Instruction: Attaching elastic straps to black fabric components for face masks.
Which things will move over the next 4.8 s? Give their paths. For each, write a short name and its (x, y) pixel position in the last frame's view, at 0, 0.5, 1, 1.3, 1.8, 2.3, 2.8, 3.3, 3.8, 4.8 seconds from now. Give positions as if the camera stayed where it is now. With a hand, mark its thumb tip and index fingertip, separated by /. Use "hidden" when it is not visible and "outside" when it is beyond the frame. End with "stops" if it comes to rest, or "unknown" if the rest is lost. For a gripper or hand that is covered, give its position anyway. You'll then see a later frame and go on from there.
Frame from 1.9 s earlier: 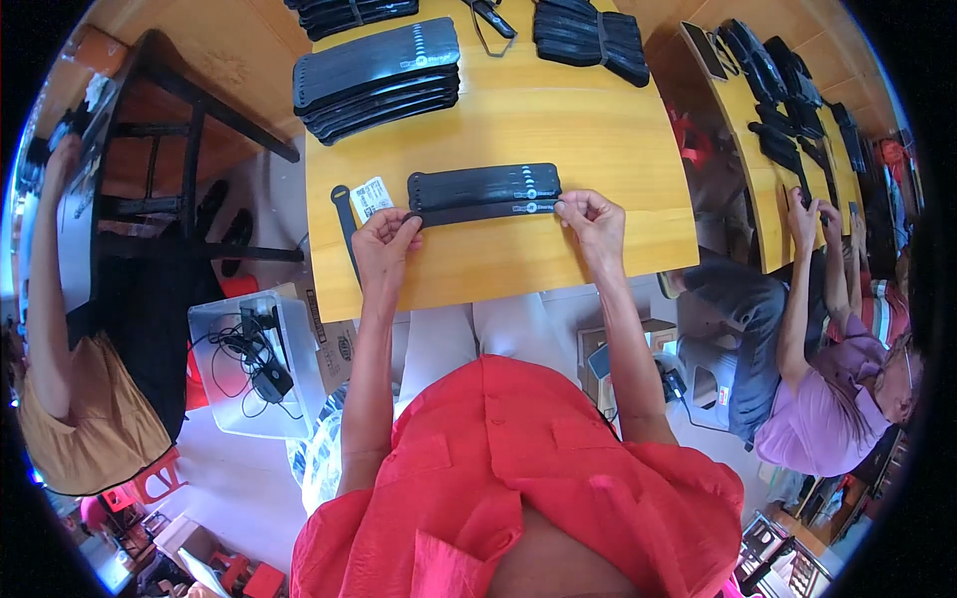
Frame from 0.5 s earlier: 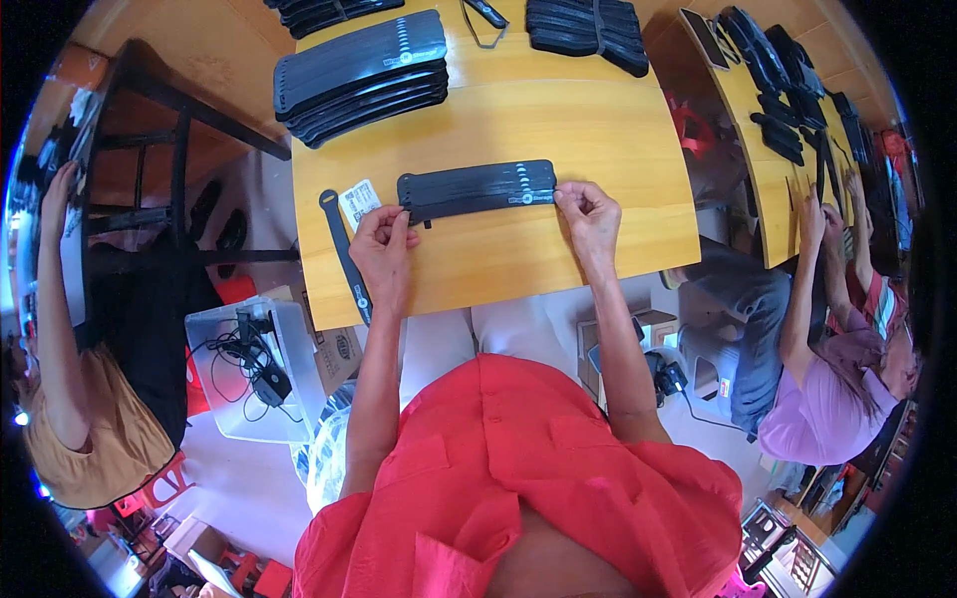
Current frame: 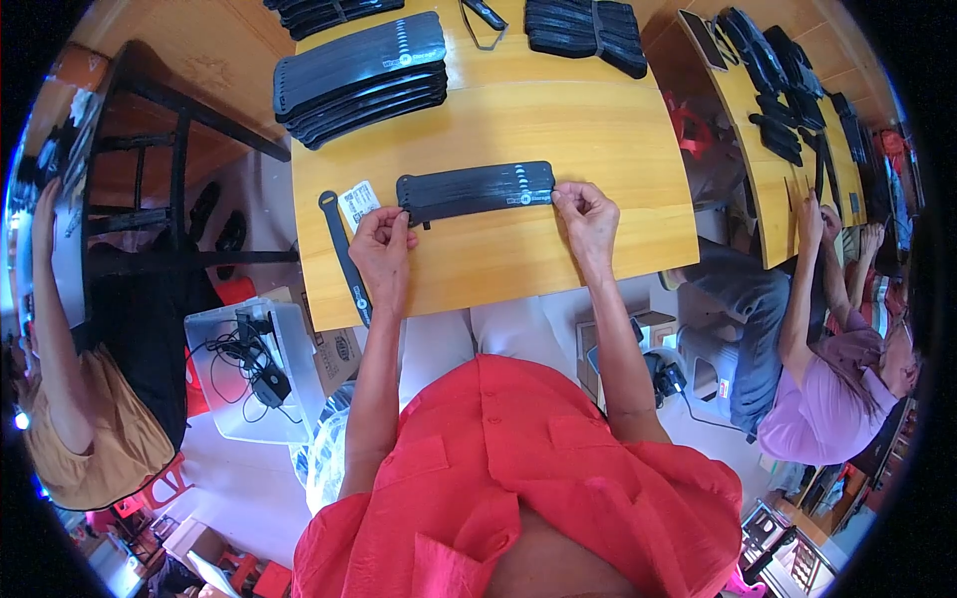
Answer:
right hand: (555, 194)/(557, 191) (556, 192)/(559, 189) (556, 192)/(559, 189) (556, 193)/(559, 190) (556, 193)/(559, 190) (556, 191)/(559, 188) (555, 182)/(557, 180) (549, 185)/(554, 168) (470, 212)/(484, 164) (422, 307)/(408, 272)

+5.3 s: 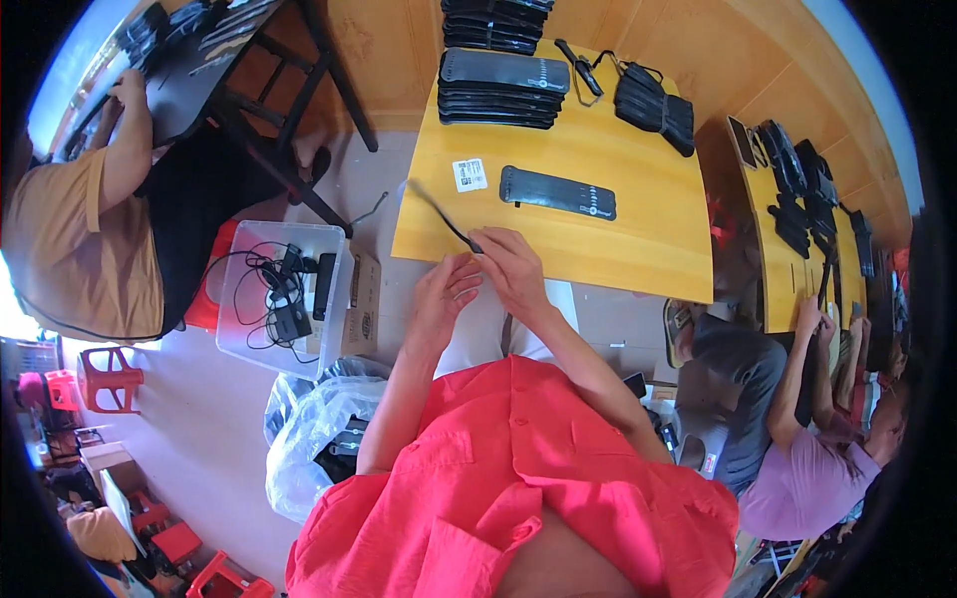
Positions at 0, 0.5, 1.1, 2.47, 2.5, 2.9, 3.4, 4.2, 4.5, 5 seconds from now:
black strap with white logo: (446, 220) (487, 212) (504, 187) (503, 189) (503, 189) (503, 189) (512, 174) (546, 197) (574, 202) (566, 196)
left hand: (447, 257)/(464, 257) (521, 240)/(540, 235) (560, 255)/(554, 228) (552, 253)/(543, 227) (551, 253)/(543, 227) (560, 260)/(544, 249) (553, 254)/(542, 248) (539, 255)/(540, 248) (547, 267)/(551, 258) (543, 258)/(554, 267)
right hand: (479, 260)/(476, 237) (542, 284)/(546, 256) (572, 277)/(569, 259) (571, 267)/(568, 256) (570, 266)/(568, 256) (569, 262)/(570, 252) (563, 260)/(563, 252) (552, 272)/(561, 249) (585, 259)/(591, 243) (558, 274)/(566, 262)

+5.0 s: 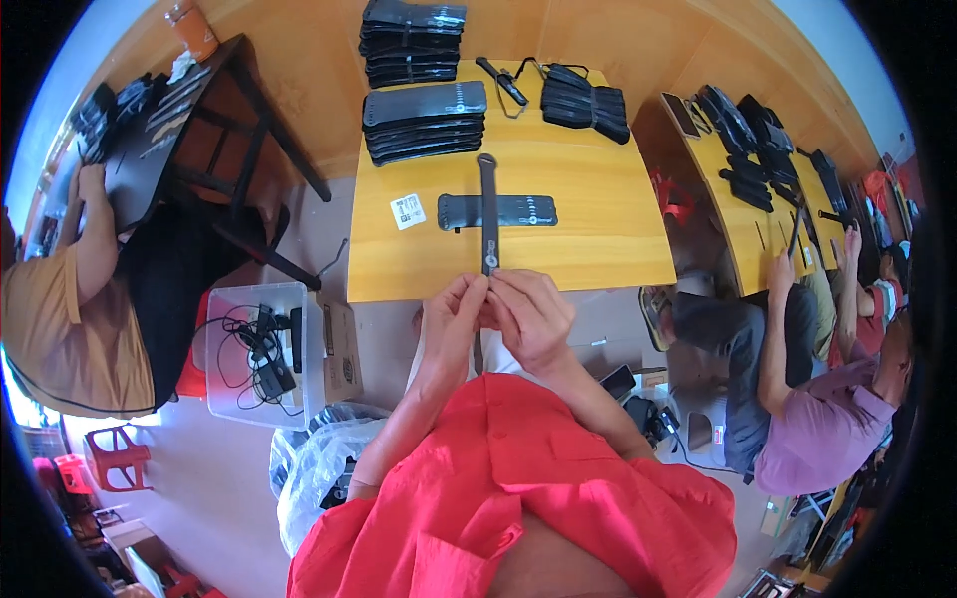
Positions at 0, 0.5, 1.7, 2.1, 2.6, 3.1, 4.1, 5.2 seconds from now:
black strap with white logo: (489, 217) (463, 244) (369, 253) (380, 251) stops
black strap with white logo: hidden hidden (660, 226) (641, 258) (510, 310) (502, 255) (500, 226) (498, 223)
left hand: (479, 280)/(493, 286) (490, 283)/(500, 302) (361, 293)/(370, 319) (370, 296)/(370, 320) (508, 335)/(508, 327) (450, 265)/(452, 265) (443, 231)/(440, 230) (439, 233)/(437, 232)
right hand: (495, 292)/(497, 280) (509, 275)/(505, 282) (735, 208)/(726, 203) (700, 248)/(692, 245) (549, 305)/(541, 291) (563, 254)/(562, 251) (557, 231)/(560, 230) (556, 229)/(558, 230)

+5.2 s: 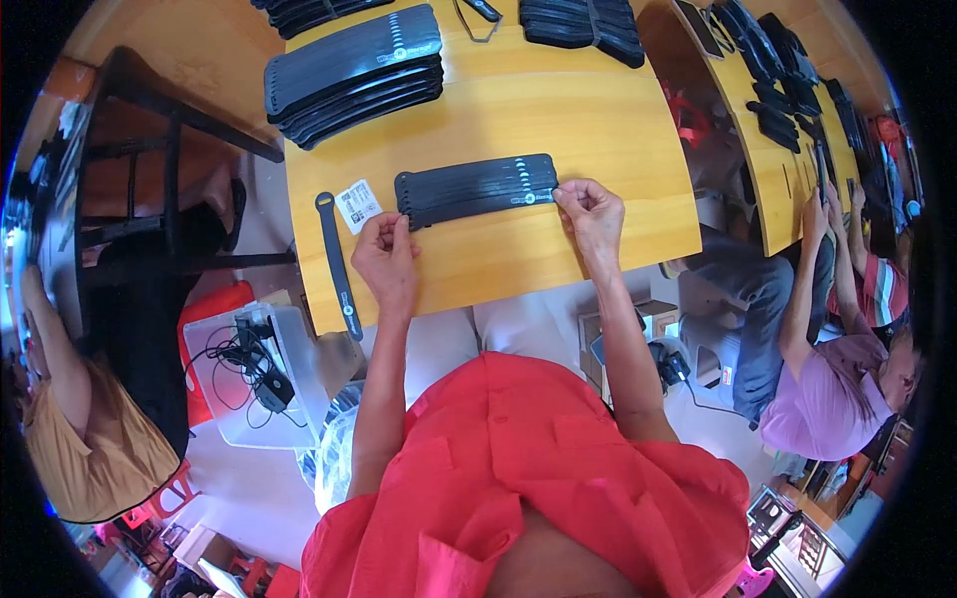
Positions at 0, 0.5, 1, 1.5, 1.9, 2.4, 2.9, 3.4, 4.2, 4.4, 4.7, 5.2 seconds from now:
left hand: (405, 220)/(403, 218) (404, 218)/(403, 217) (404, 219)/(402, 218) (405, 218)/(403, 218) (405, 217)/(404, 218) (404, 215)/(402, 216) (394, 212)/(392, 207) (490, 234)/(462, 185) (475, 155)/(438, 119) stops
right hand: (556, 190)/(559, 191) (556, 191)/(558, 193) (556, 190)/(559, 190) (556, 190)/(559, 191) (556, 190)/(558, 191) (556, 186)/(562, 188) (563, 182)/(561, 180) (494, 223)/(518, 177) (487, 130)/(506, 93) (487, 134)/(505, 98) (489, 133)/(508, 98) (468, 145)/(489, 108)

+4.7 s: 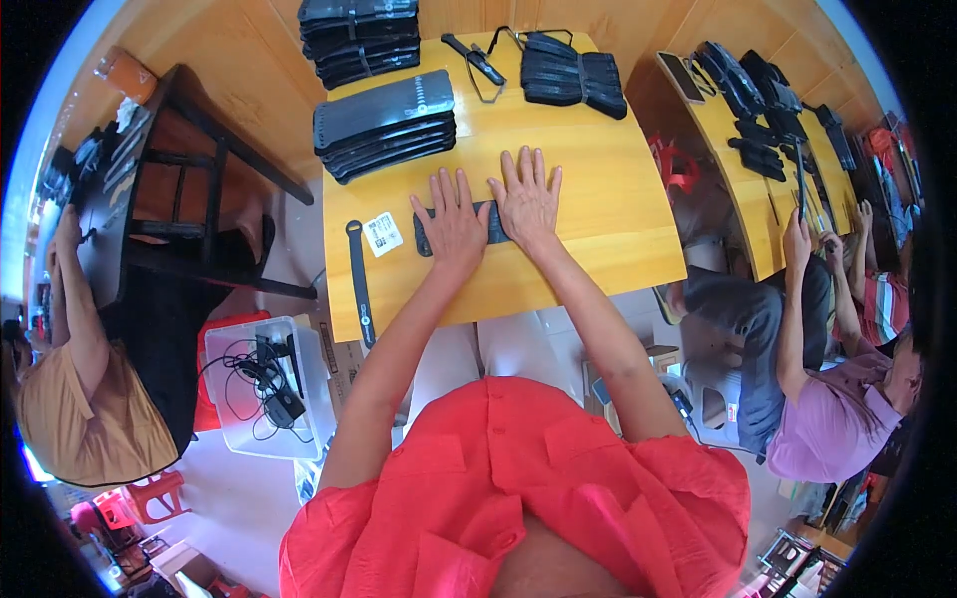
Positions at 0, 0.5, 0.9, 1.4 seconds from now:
right hand: (493, 181)/(510, 152) (476, 191)/(494, 160) (530, 200)/(544, 176) (569, 202)/(568, 190)

